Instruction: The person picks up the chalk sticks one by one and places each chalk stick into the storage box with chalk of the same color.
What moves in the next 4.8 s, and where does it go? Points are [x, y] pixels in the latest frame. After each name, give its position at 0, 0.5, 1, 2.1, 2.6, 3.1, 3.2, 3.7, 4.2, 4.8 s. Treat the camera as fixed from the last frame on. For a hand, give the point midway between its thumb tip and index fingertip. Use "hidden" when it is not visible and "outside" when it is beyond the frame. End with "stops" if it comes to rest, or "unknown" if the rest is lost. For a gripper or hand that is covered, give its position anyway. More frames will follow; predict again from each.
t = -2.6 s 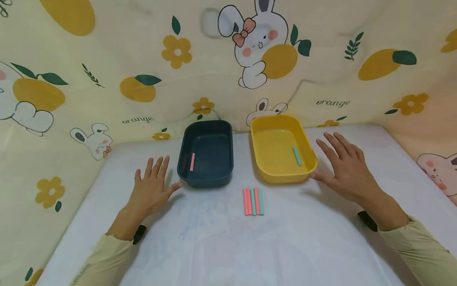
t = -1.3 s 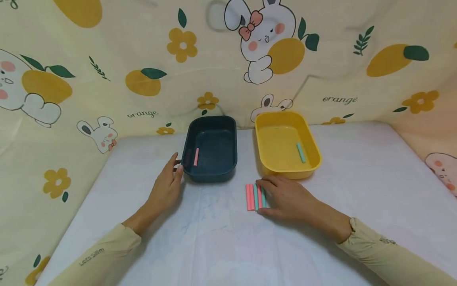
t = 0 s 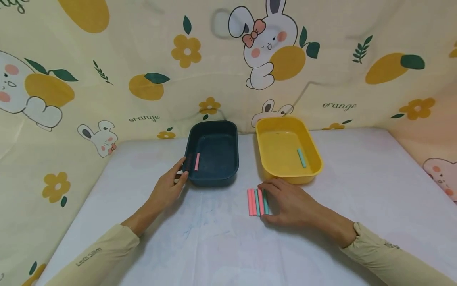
pink chalk stick: [261, 202] [261, 200] [261, 198] [245, 189] [249, 184] [240, 177] [237, 175] [228, 171] [218, 167] [207, 162]
right hand: [264, 203] [264, 201] [264, 199] [249, 189] [252, 184] [243, 178] [241, 176] [232, 171] [222, 167] [210, 163]

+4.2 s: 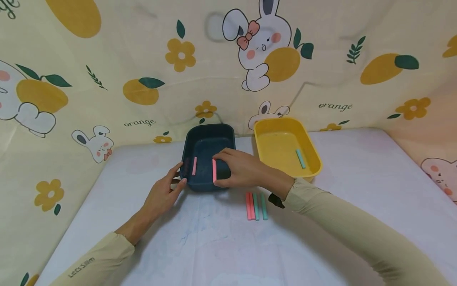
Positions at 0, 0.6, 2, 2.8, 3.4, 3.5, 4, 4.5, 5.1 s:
pink chalk stick: [214, 171] [203, 165] [198, 166] stops
right hand: [218, 171] [206, 166] [203, 165] [245, 196] [254, 205] [255, 205] [255, 206] [253, 204] [252, 203]

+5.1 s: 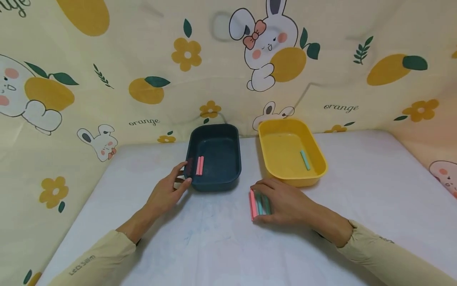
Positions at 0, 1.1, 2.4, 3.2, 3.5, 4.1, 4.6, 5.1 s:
pink chalk stick: [253, 203] [247, 195] [241, 169] [235, 163] [229, 162] [217, 162] [207, 161] [205, 166]
right hand: [256, 204] [251, 196] [245, 170] [239, 163] [233, 162] [220, 162] [211, 162] [208, 166]

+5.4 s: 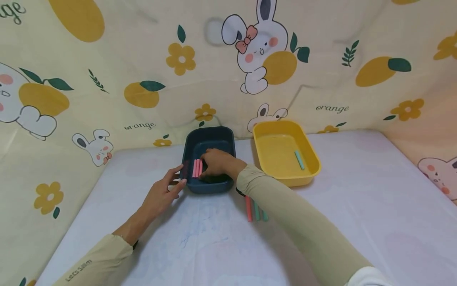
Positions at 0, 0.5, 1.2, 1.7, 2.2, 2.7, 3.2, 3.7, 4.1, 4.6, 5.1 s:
pink chalk stick: [248, 208] [248, 208] [248, 208] [248, 208] [248, 207] [248, 206] [248, 207] [247, 205] [245, 199] [243, 194] [240, 193]
right hand: [205, 168] [200, 167] [236, 186] [249, 205] [251, 208] [252, 206] [252, 207] [251, 205] [249, 200] [247, 194] [245, 194]

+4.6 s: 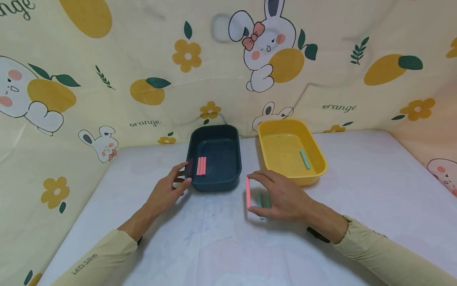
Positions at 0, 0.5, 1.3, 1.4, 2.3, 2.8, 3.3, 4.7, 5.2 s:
pink chalk stick: [248, 192] [245, 192] [228, 194] [228, 192] [223, 178] [213, 167] [208, 163] stops
right hand: [252, 193] [250, 193] [233, 194] [232, 194] [227, 179] [217, 168] [213, 163] [211, 164] [235, 162]

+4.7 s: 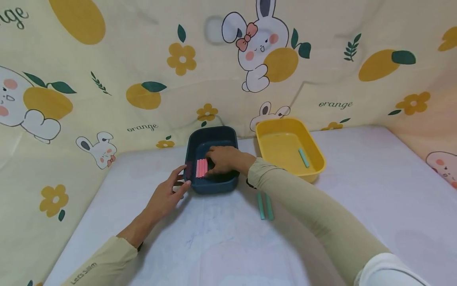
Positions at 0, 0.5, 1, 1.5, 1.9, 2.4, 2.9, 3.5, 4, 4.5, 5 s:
left hand: [194, 175] [194, 174] [193, 174] [194, 174] [193, 174] [192, 174] [190, 175] [241, 190] [268, 202] [273, 204] [273, 203]
right hand: [210, 166] [233, 163] [296, 163] [316, 163] [316, 162] unknown

